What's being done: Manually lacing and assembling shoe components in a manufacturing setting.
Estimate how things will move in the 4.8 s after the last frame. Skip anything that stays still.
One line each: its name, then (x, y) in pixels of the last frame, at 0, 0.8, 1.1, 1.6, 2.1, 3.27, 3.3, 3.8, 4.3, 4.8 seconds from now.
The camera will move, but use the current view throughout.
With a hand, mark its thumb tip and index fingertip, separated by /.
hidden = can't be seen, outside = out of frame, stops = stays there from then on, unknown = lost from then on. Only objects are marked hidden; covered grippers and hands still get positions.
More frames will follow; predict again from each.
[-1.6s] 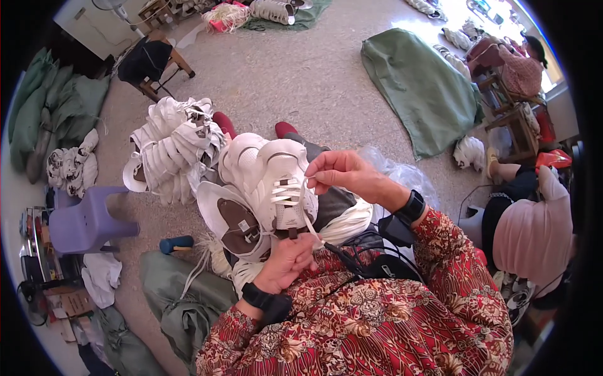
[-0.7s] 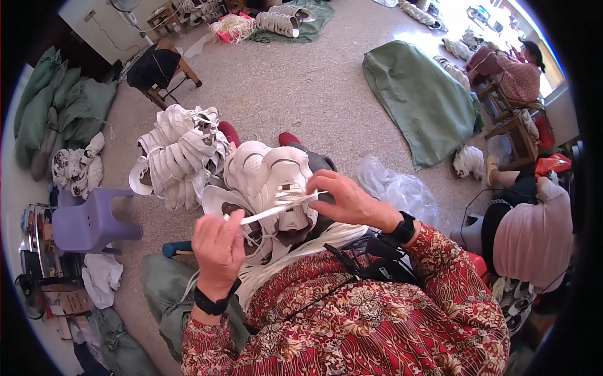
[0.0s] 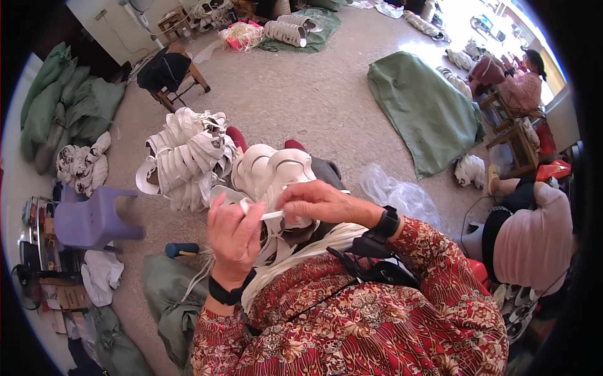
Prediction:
white sneaker upper: (290, 180) (292, 191) (292, 190) (292, 189) (293, 188) (295, 196) (293, 197) (289, 190) (293, 188) (302, 213)
flat white shoelace: (273, 214) (306, 189) (299, 193) (296, 193) (295, 193) (247, 211) (228, 218) (266, 207) (295, 198) (233, 221)
left hand: (274, 227)/(276, 219) (281, 228)/(286, 225) (285, 221)/(290, 218) (293, 215)/(297, 211) (296, 218)/(300, 215) (292, 215)/(295, 210) (292, 215)/(295, 209) (293, 216)/(295, 209) (300, 209)/(303, 203) (292, 206)/(300, 203)
right hand: (293, 209)/(286, 211) (427, 180)/(424, 178) (323, 204)/(322, 205) (313, 202)/(317, 202) (308, 205)/(307, 203) (190, 157)/(199, 162) (151, 148)/(165, 156) (243, 201)/(247, 196) (313, 227)/(325, 230) (194, 211)/(204, 222)

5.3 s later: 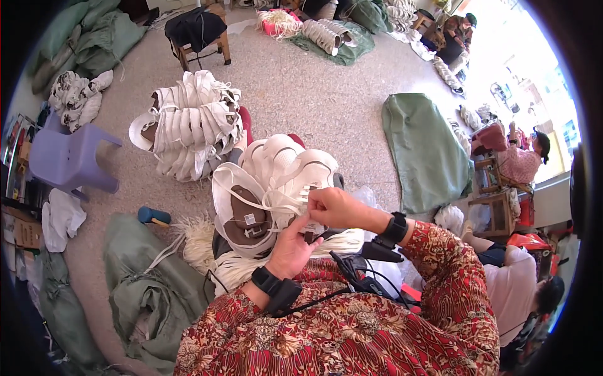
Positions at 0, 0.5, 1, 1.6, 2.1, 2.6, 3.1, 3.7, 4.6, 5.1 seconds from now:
flat white shoelace: (297, 200) (310, 203) (300, 200) (287, 204) (307, 197) (304, 197) (306, 197) (306, 204) (308, 197) (302, 197)
left hand: (303, 215)/(311, 209) (305, 213)/(307, 208) (303, 212)/(307, 207) (303, 213)/(305, 206) (302, 207)/(310, 204) (305, 210)/(310, 205) (303, 211)/(311, 206) (299, 221)/(306, 214) (294, 208)/(295, 194) (306, 216)/(308, 206)
right hand: (313, 212)/(316, 211) (363, 223)/(364, 225) (314, 202)/(316, 202) (308, 204)/(310, 201) (329, 208)/(332, 206) (321, 212)/(324, 210) (323, 212)/(326, 208) (371, 207)/(374, 210) (354, 206)/(350, 217) (434, 183)/(431, 196)

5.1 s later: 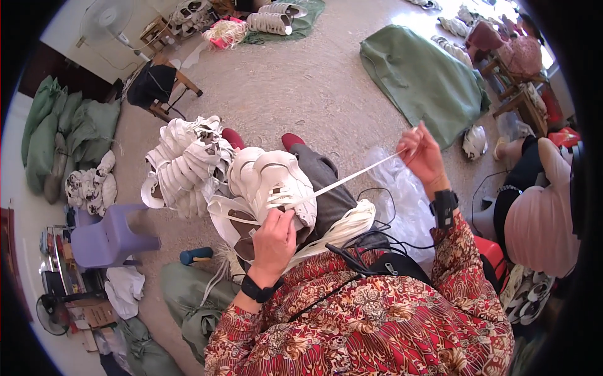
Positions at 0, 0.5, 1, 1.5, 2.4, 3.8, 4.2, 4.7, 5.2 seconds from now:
left hand: (293, 216)/(292, 206) (296, 217)/(296, 210) (300, 214)/(300, 208) (298, 214)/(298, 208) (292, 219)/(291, 212) (268, 247)/(267, 247) (272, 246)/(272, 242) (246, 197)/(256, 198) (249, 203)/(255, 203)
right hand: (424, 122)/(425, 138) (328, 202)/(325, 205) (315, 204)/(318, 203) (311, 200)/(318, 198) (312, 201)/(316, 200) (313, 212)/(314, 194) (310, 198)/(311, 195) (318, 217)/(324, 210) (321, 206)/(318, 204)

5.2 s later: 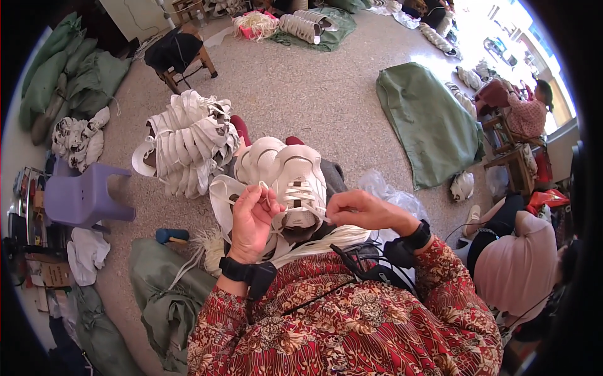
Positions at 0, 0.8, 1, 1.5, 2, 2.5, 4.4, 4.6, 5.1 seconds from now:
flat white shoelace: (300, 197) (296, 200) (296, 199) (293, 198) (283, 206) (301, 196) (300, 186) (298, 186) (302, 195)
left hand: (265, 190)/(271, 191) (237, 254)/(233, 249) (259, 246)/(253, 239) (268, 226)/(269, 220) (243, 232)/(249, 222) (271, 215)/(275, 211) (284, 215)/(280, 202) stops
right hand: (337, 207)/(332, 205) (317, 221)/(317, 209) (317, 221)/(316, 208) (316, 203)/(312, 195) (297, 207)/(291, 196) (374, 163)/(365, 166) (294, 205)/(291, 207) (292, 208)/(293, 209) (392, 210)/(394, 211)

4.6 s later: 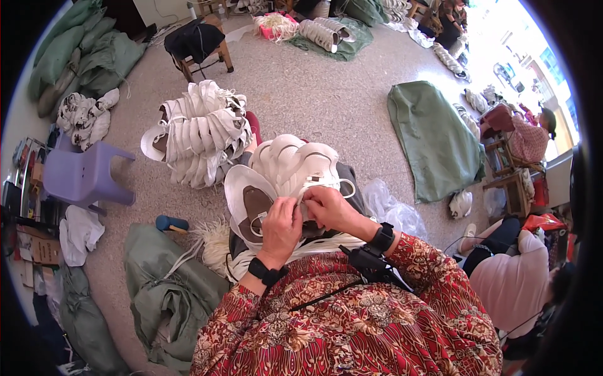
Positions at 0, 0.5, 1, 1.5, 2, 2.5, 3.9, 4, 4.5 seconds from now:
flat white shoelace: (316, 183) (316, 193) (314, 195) (313, 195) (314, 194) (317, 196) (315, 194) stops
left hand: (297, 207)/(295, 198) (298, 209)/(293, 199) (302, 210)/(300, 201) (314, 218)/(314, 213) (315, 217)/(316, 212) (315, 215)/(316, 209) (321, 218)/(321, 214) stops
right hand: (308, 203)/(307, 205) (399, 217)/(400, 218) (350, 210)/(351, 205) (332, 220)/(333, 215) (333, 230)/(332, 228) (355, 214)/(352, 221) (341, 207)/(339, 208) (335, 209)/(335, 210) (337, 214)/(340, 211)

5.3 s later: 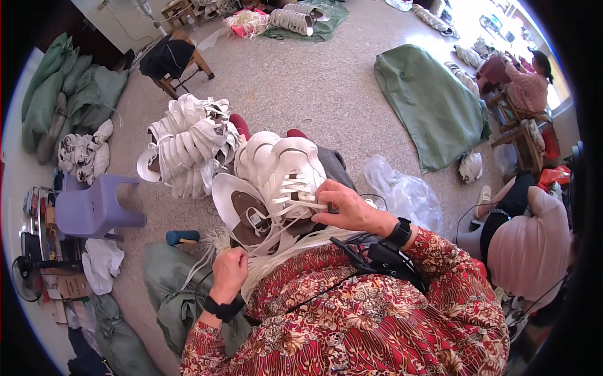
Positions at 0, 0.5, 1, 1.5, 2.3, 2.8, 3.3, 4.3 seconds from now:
flat white shoelace: (295, 195) (297, 193) (282, 208) (288, 196) (288, 199) (283, 218) (254, 205) (288, 187)
left hand: (257, 254)/(255, 252) (292, 210)/(289, 201) (272, 226)/(273, 213) (251, 225)/(253, 216) (276, 213)/(274, 206) (283, 207)/(278, 198) (280, 219)/(272, 207) (284, 213)/(273, 200)
right hand: (319, 217)/(323, 207) (327, 191)/(328, 185) (297, 214)/(291, 205) (305, 197)/(299, 187) (283, 184)/(275, 178) (245, 207)/(239, 200) (245, 197)/(239, 194) (292, 209)/(291, 216)

